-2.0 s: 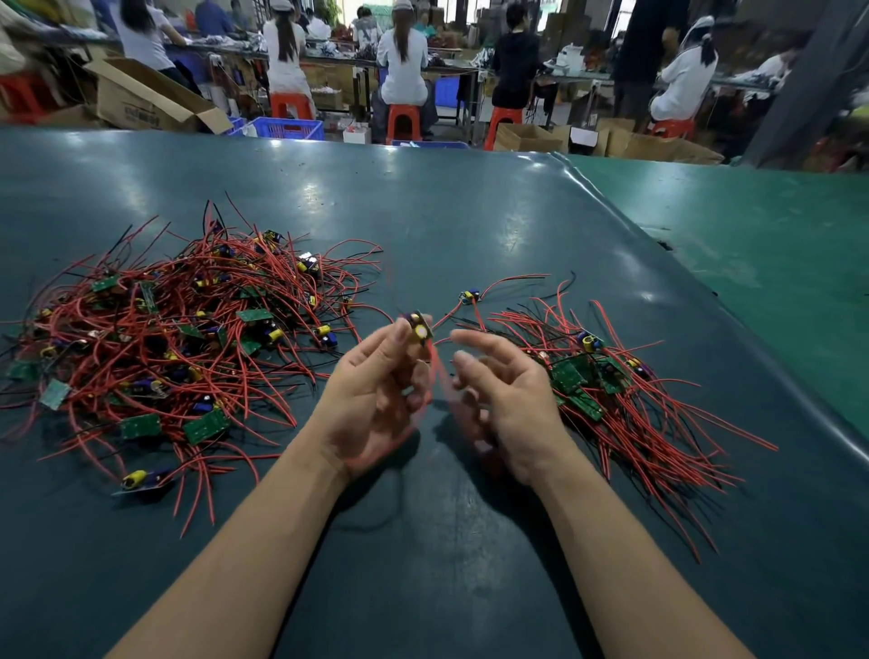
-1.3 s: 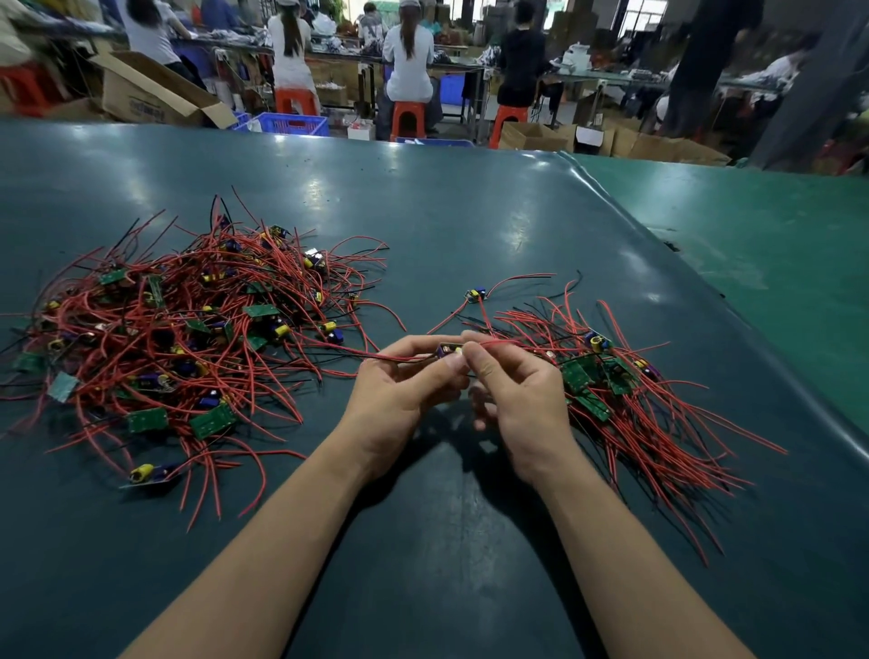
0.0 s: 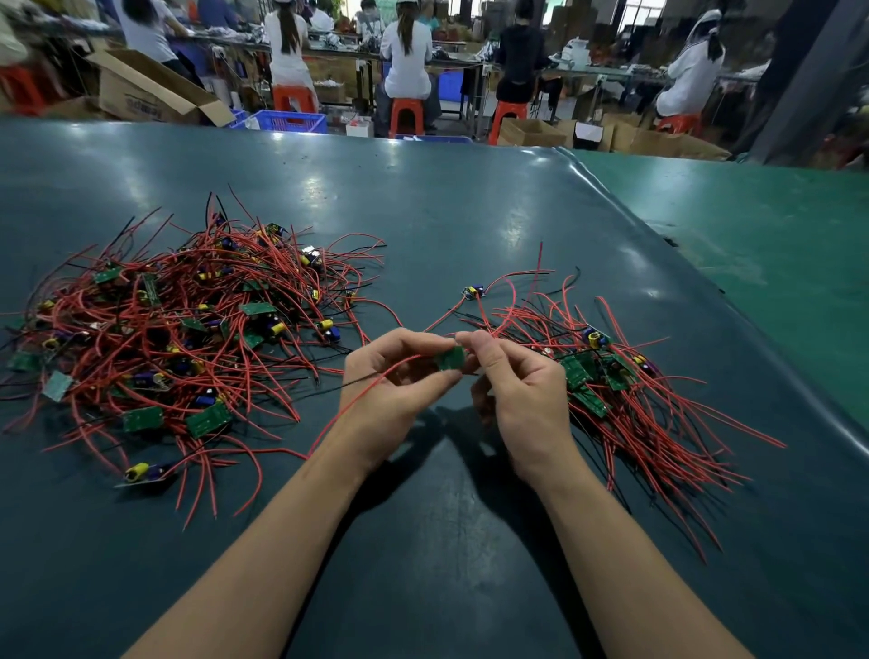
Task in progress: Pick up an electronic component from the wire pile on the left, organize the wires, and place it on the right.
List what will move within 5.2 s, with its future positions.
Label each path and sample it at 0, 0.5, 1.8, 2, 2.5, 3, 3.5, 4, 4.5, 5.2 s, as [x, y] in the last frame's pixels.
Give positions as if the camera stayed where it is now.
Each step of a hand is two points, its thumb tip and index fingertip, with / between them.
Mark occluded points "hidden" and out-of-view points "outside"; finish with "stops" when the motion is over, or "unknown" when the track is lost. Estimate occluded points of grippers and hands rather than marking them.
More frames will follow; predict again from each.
small green circuit board with red wires: [449, 359] [455, 368] [425, 330] [433, 337] [479, 344] [572, 341] stops
small green circuit board with red wires: [329, 330] [329, 330] [329, 330] [329, 330] [329, 330] [329, 330] [329, 330] [332, 316] [336, 301] [435, 336]
left hand: [459, 379]/[450, 351] [465, 391]/[454, 369] [434, 351]/[429, 329] [432, 339]/[434, 344] [447, 318]/[439, 375] [368, 320]/[370, 341] [326, 353]/[319, 341] [347, 329]/[343, 330] [347, 298]/[332, 277] [431, 345]/[420, 309]
right hand: [475, 336]/[453, 346] [541, 325]/[521, 325] [549, 305]/[569, 313] [420, 385]/[435, 407] [457, 340]/[466, 385] [536, 328]/[515, 347] [462, 351]/[454, 383] [459, 354]/[454, 387] [463, 348]/[454, 378] [466, 341]/[461, 337]

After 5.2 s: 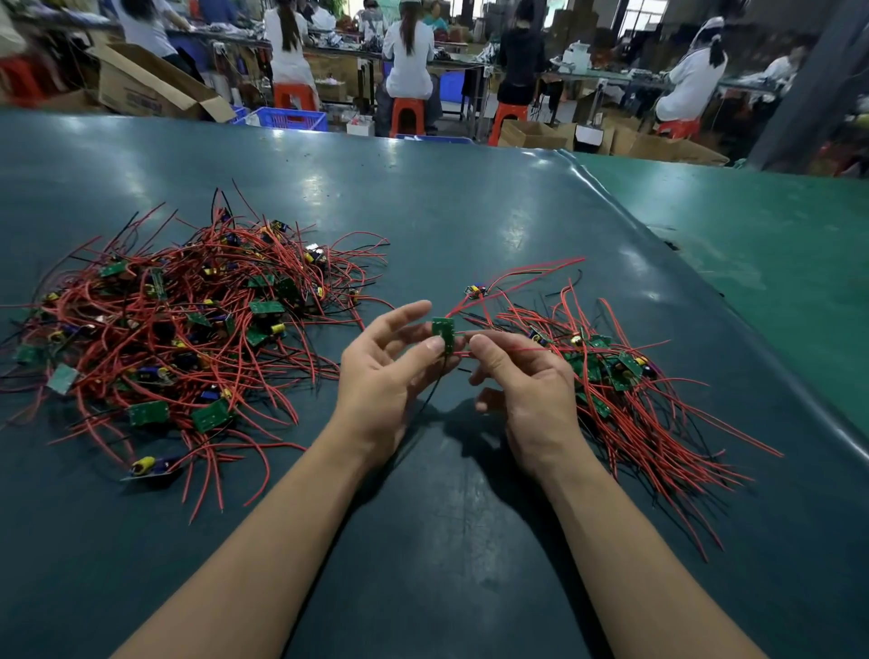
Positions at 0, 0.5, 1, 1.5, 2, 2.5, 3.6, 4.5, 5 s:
small green circuit board with red wires: [443, 334] [408, 317] [475, 372] [482, 389] [480, 398] [481, 403] [468, 349] [461, 349] [448, 349]
left hand: [438, 343]/[427, 308] [411, 321]/[416, 312] [473, 379]/[473, 383] [479, 397]/[477, 401] [472, 405]/[465, 408] [479, 414]/[471, 416] [469, 369]/[460, 346] [468, 359]/[455, 376] [449, 359]/[431, 381]
right hand: [473, 340]/[468, 336] [460, 363]/[447, 351] [476, 343]/[471, 354] [521, 327]/[510, 344] [526, 322]/[515, 330] [556, 317]/[550, 312] [492, 331]/[485, 332] [509, 327]/[498, 330] [465, 349]/[456, 345]

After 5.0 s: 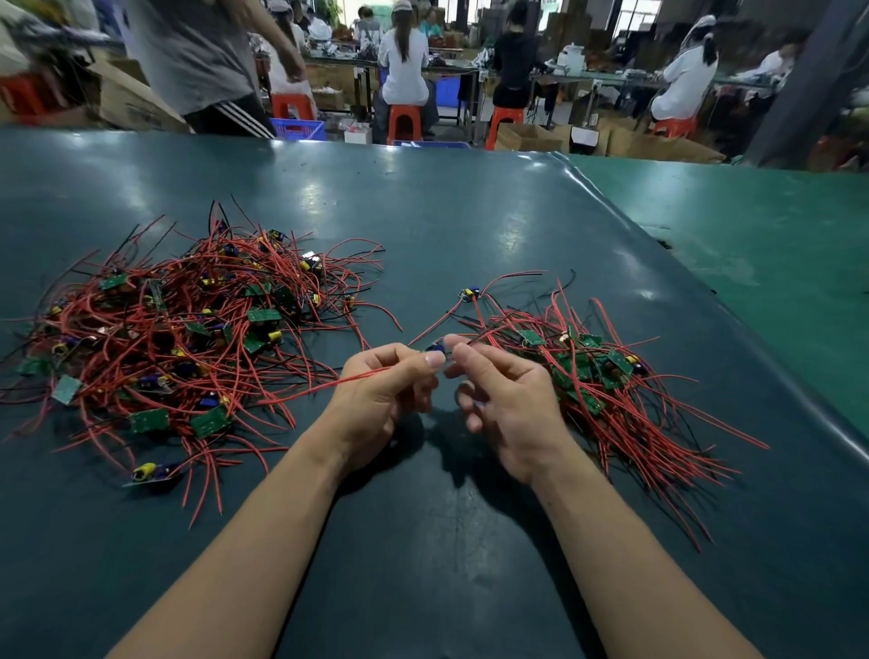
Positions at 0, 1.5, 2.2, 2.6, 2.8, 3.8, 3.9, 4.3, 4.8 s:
small green circuit board with red wires: [436, 351] [556, 340] hidden hidden hidden hidden hidden hidden hidden
small green circuit board with red wires: [263, 315] [263, 315] [263, 315] [263, 315] [263, 315] [303, 262] [364, 249] [449, 370] [437, 368]
left hand: [439, 361]/[422, 383] [403, 314]/[413, 382] [408, 322]/[402, 376] [410, 327]/[400, 372] [367, 317]/[377, 367] [290, 273]/[292, 237] [333, 253]/[348, 231] [426, 376]/[428, 379] [430, 368]/[430, 371]
right hand: [455, 351]/[447, 347] [558, 334]/[538, 356] [499, 344]/[495, 349] [479, 348]/[474, 358] [476, 348]/[471, 359] [480, 353]/[475, 362] [481, 350]/[472, 359] [463, 359]/[453, 360] [454, 364]/[453, 361]

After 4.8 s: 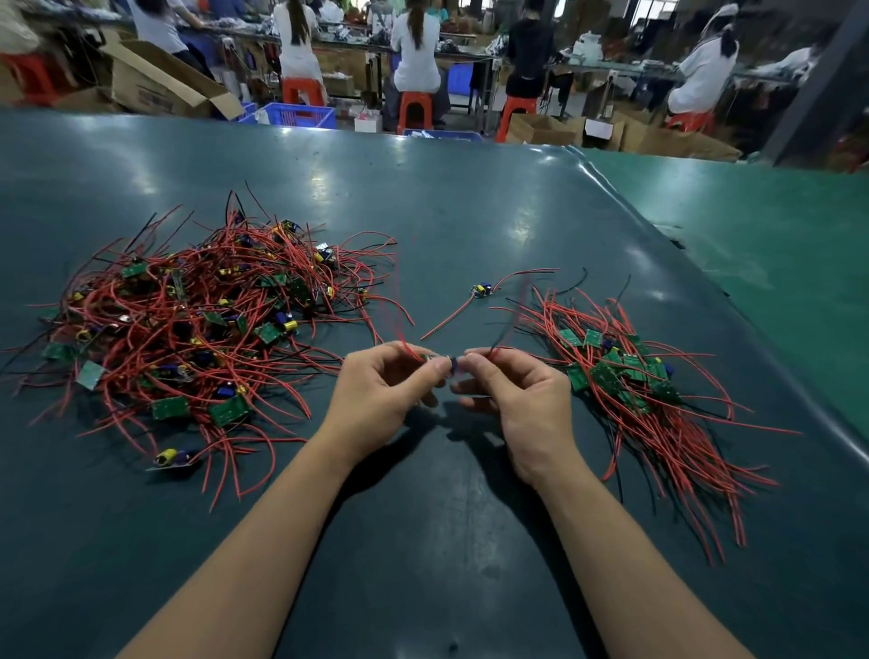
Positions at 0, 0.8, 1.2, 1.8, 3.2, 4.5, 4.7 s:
small green circuit board with red wires: [452, 365] [437, 355] [442, 358] [400, 348] [455, 352] [640, 398] [640, 398]
left hand: [444, 364]/[444, 367] [430, 354]/[429, 363] [436, 355]/[433, 368] [426, 340]/[393, 349] [434, 352]/[445, 328] [331, 353]/[319, 351] [335, 347]/[320, 352]
right hand: [468, 361]/[467, 358] [562, 334]/[542, 345] [563, 336]/[545, 336] [467, 359]/[459, 345] [481, 337]/[457, 373] [565, 349]/[561, 350] [547, 349]/[535, 345]

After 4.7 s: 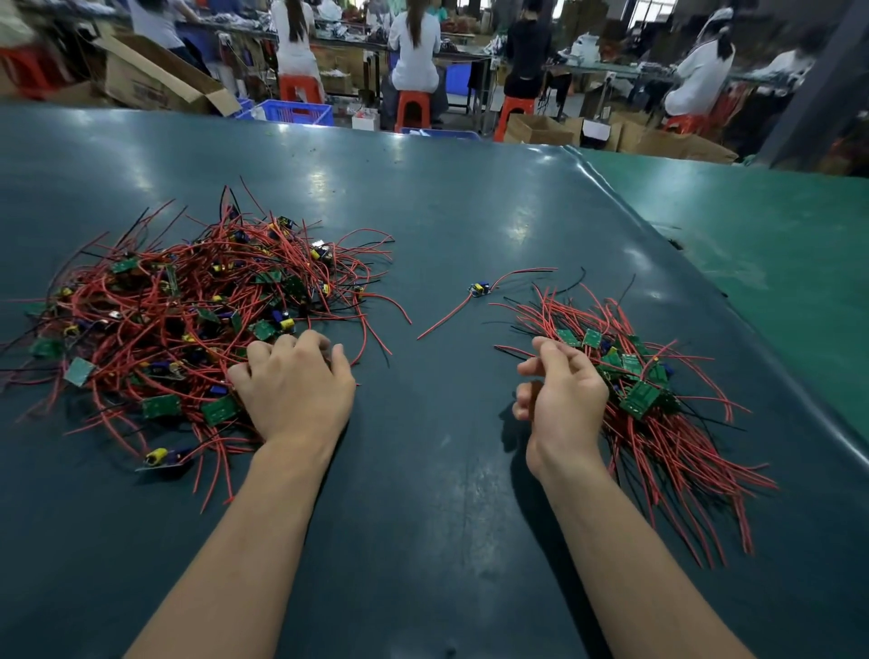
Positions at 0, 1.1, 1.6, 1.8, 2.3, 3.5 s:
small green circuit board with red wires: hidden hidden hidden hidden [393, 289] [460, 362]
left hand: [331, 344]/[316, 349] [278, 335]/[259, 316] [270, 294]/[276, 296] [286, 296]/[285, 292] [373, 312]/[378, 306] [471, 374]/[458, 365]
right hand: [546, 348]/[534, 344] [501, 351]/[490, 358] [492, 353]/[481, 360] [462, 362]/[458, 375] [450, 362]/[455, 347] [465, 357]/[467, 337]

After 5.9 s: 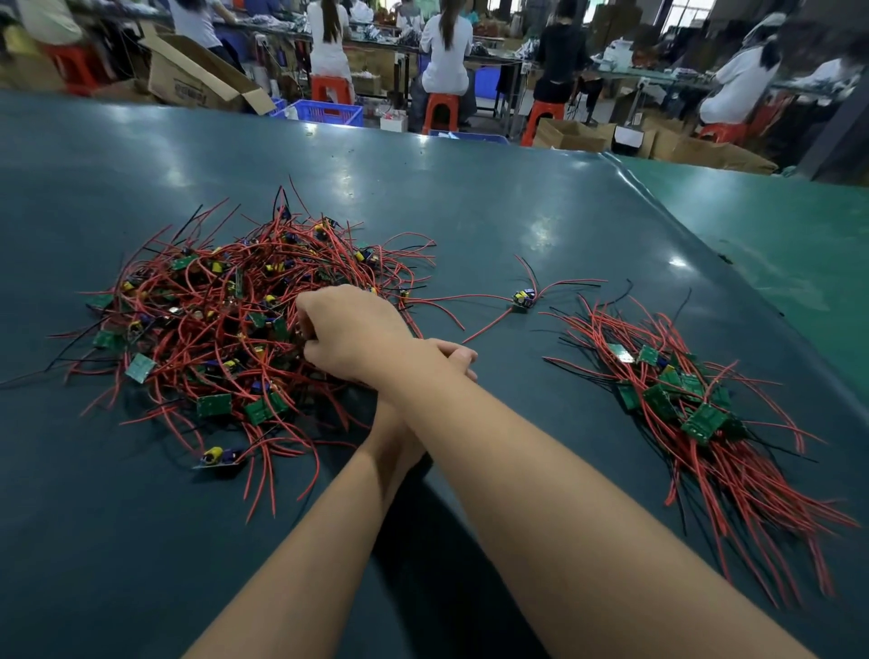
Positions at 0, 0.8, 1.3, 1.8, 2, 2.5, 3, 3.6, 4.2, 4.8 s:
small green circuit board with red wires: hidden hidden [431, 208] [507, 342] [509, 362] [508, 373] stops
right hand: [316, 335]/[314, 328] [286, 315]/[303, 301] [422, 195]/[443, 182] [515, 361]/[538, 321] [520, 370]/[517, 349] [513, 366]/[509, 355] [518, 364]/[513, 356] [555, 358]/[552, 351] [602, 356]/[622, 329] [614, 359]/[612, 343]

